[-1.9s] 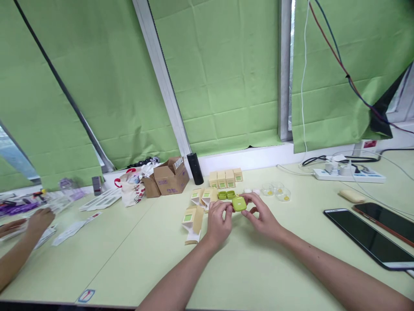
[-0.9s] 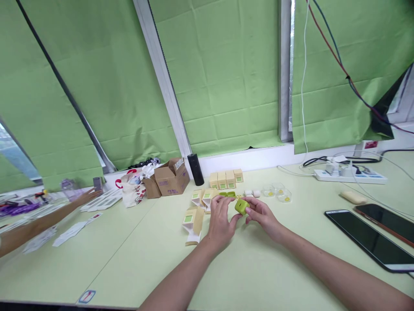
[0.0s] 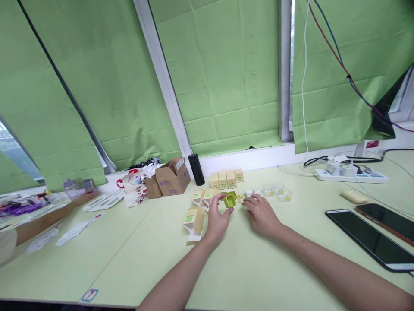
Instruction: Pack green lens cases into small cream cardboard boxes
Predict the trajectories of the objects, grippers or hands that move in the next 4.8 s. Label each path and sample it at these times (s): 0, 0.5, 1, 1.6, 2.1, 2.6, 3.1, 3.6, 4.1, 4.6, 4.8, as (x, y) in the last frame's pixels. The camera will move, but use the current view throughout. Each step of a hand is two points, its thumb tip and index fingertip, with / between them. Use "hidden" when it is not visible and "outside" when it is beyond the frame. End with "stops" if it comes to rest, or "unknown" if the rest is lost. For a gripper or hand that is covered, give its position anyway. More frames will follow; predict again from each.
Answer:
green plastic case shell: (230, 200) (232, 201) (231, 200) (232, 201) (233, 202) (235, 203) (238, 207) stops
small yellow ring-handled pin: (240, 200) (240, 199) (242, 198) (246, 197) (246, 197) (244, 204) (241, 206) (241, 209) hidden hidden hidden
left hand: (230, 209)/(226, 197) (232, 210)/(227, 197) (231, 208)/(226, 196) (232, 209)/(228, 197) (233, 210)/(230, 197) (235, 211)/(232, 198) (239, 215)/(238, 201) stops
right hand: (251, 211)/(242, 206) (248, 210)/(240, 207) (249, 210)/(243, 213) (249, 194)/(248, 200) (247, 198)/(248, 197) (245, 205)/(244, 203) (248, 206)/(243, 206) (249, 207)/(243, 212) (248, 208)/(243, 214) (248, 209)/(243, 214) (247, 209)/(240, 209)

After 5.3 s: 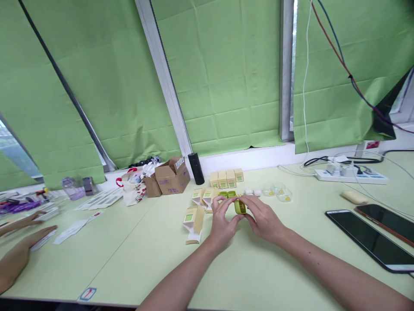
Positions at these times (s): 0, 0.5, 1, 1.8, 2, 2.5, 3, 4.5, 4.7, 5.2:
left hand: (242, 213)/(237, 199) (236, 207)/(237, 209) (236, 207)/(237, 212) (236, 208)/(237, 211) (236, 208)/(236, 211) (235, 207)/(236, 210) (234, 207)/(235, 210) (229, 204)/(229, 209) (234, 209)/(232, 200) (237, 211)/(237, 199)

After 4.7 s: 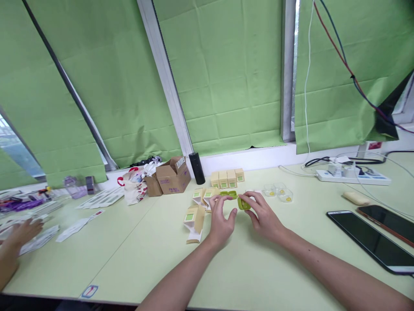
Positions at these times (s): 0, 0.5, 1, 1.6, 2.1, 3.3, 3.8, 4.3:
left hand: (234, 208)/(233, 200) (237, 211)/(237, 198) (237, 210)/(237, 199) (236, 210)/(237, 199) (236, 210)/(237, 199) (238, 210)/(236, 197) (233, 212)/(234, 196) (236, 213)/(244, 202)
right hand: (250, 209)/(239, 195) (248, 210)/(239, 202) (248, 209)/(239, 205) (250, 210)/(238, 205) (250, 210)/(239, 208) (248, 209)/(238, 205) (250, 202)/(246, 202) (246, 204)/(243, 209)

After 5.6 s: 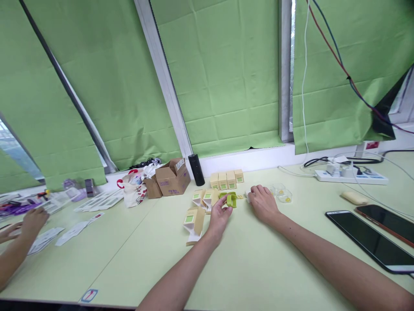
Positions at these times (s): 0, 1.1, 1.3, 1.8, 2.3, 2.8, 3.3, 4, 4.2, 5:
green plastic case shell: (232, 200) (230, 199) (230, 199) (231, 200) (233, 202) (237, 205) (238, 207) (238, 206) (238, 204) (236, 201)
white plastic insert: hidden (246, 200) (246, 200) (247, 203) (244, 201) (244, 204) (243, 206) (244, 207) (244, 204) (237, 205)
left hand: (234, 206)/(230, 195) (232, 205)/(227, 194) (232, 205)/(228, 194) (233, 205)/(228, 195) (235, 209)/(230, 195) (238, 213)/(235, 199) (240, 215)/(236, 201) (241, 213)/(237, 202) (239, 210)/(235, 196) (236, 205)/(234, 196)
right hand: (256, 200)/(251, 199) (245, 201)/(246, 199) (245, 203)/(247, 199) (243, 208)/(244, 200) (244, 204)/(243, 198) (242, 205)/(240, 203) (242, 205)/(238, 204) (242, 205)/(238, 199) (242, 203)/(240, 199) (239, 210)/(240, 200)

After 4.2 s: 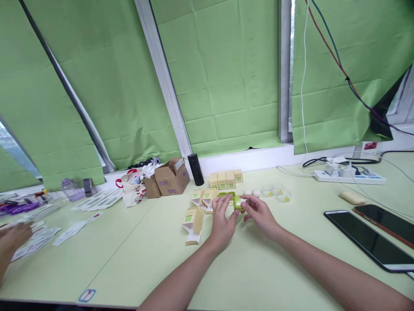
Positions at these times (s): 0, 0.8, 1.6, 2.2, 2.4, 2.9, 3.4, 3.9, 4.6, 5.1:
right hand: (241, 203)/(239, 199) (238, 210)/(239, 199) (241, 211)/(234, 204) (241, 211)/(235, 202) (243, 212)/(234, 201) (244, 211)/(234, 203) (243, 211)/(234, 203) (244, 214)/(234, 201) (243, 207)/(241, 196) (243, 201)/(241, 197)

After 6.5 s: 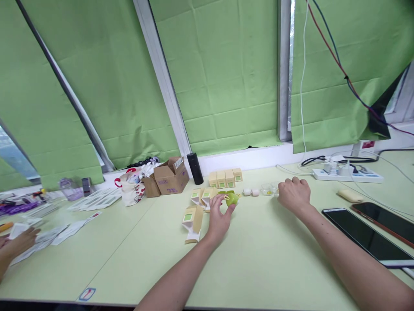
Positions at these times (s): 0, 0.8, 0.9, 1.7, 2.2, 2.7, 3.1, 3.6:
clear plastic cover with yellow figure: (279, 193) (244, 211) (244, 211) (249, 195) (242, 200) (240, 205) (237, 208) (237, 209)
left hand: (233, 204)/(229, 197) (227, 198)/(225, 197) (227, 197)/(225, 198) (224, 195)/(226, 200) (225, 196)/(227, 199) (227, 197)/(227, 198) (228, 198)/(229, 198) (232, 201)/(231, 199)
right hand: (284, 194)/(283, 193) (253, 218)/(244, 200) (252, 218)/(244, 203) (253, 191)/(249, 195) (248, 200)/(245, 190) (245, 204)/(243, 193) (243, 207)/(241, 197) (242, 208)/(240, 198)

